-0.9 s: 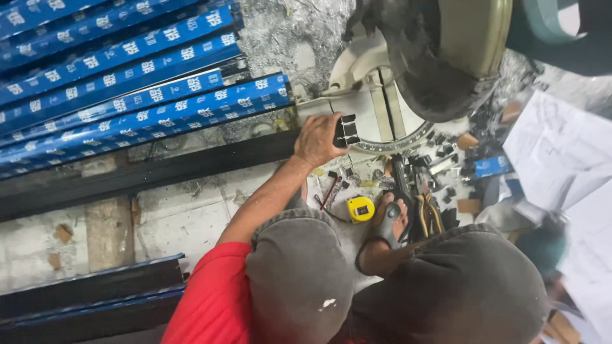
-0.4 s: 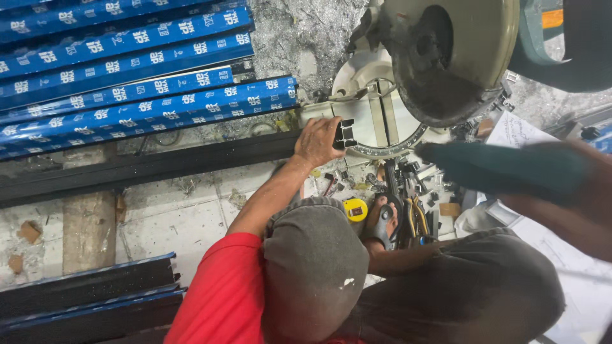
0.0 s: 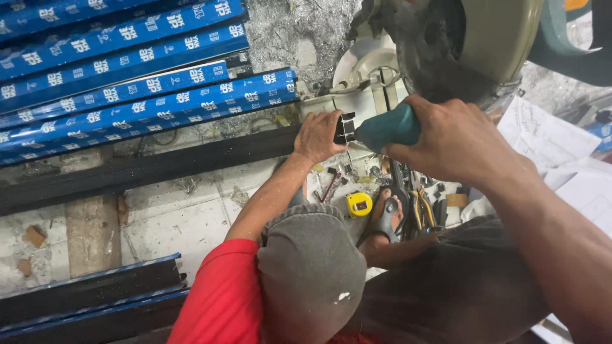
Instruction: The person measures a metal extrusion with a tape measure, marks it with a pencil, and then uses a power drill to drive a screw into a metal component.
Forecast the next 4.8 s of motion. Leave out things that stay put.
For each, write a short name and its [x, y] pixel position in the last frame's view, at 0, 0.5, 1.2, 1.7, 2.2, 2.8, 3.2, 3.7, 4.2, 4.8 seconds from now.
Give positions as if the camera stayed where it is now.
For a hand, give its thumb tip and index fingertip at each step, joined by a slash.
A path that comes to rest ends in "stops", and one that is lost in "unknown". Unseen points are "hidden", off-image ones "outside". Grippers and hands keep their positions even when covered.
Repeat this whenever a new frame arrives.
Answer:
teal power drill: [394, 129] [388, 122] [373, 129] [377, 131] [375, 130] [376, 130] [372, 132] [381, 125] [394, 101] [378, 100]
left hand: [347, 150]/[341, 111] [348, 151]/[342, 113] [347, 152]/[341, 113] [345, 153]/[341, 113] [345, 150]/[341, 112] [346, 152]/[341, 113] [348, 148]/[342, 112] [346, 151]/[342, 113] [336, 138]/[333, 136] [332, 136]/[330, 141]
right hand: [387, 151]/[412, 126] [382, 144]/[404, 117] [371, 149]/[389, 120] [372, 151]/[392, 122] [369, 151]/[392, 123] [371, 152]/[391, 124] [371, 154]/[387, 128] [383, 146]/[394, 128] [380, 117]/[412, 99] [366, 118]/[400, 101]

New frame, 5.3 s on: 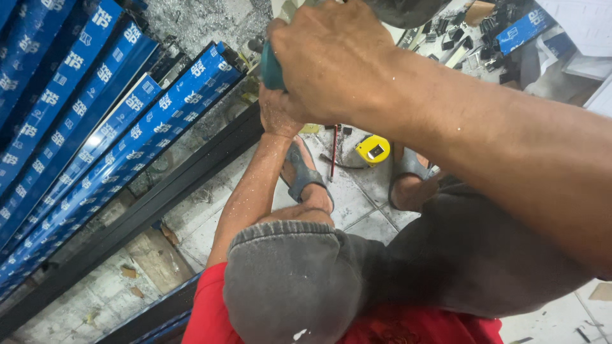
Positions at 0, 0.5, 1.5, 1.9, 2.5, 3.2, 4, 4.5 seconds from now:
teal power drill: [272, 67] [274, 66] [277, 64] [276, 66] [288, 65] [304, 82] [318, 60] [294, 67]
left hand: [303, 91]/[301, 104] [300, 88]/[298, 108] [303, 87]/[297, 104] [307, 84]/[303, 86] [320, 95]/[297, 66] [284, 95]/[246, 88] [284, 89]/[242, 86] [282, 87]/[240, 84]
right hand: [272, 89]/[299, 48] [274, 99]/[297, 53] [285, 97]/[308, 62] [282, 95]/[306, 62] [307, 94]/[311, 48] [306, 113]/[326, 65] [305, 72]/[344, 22] [284, 86]/[346, 79]

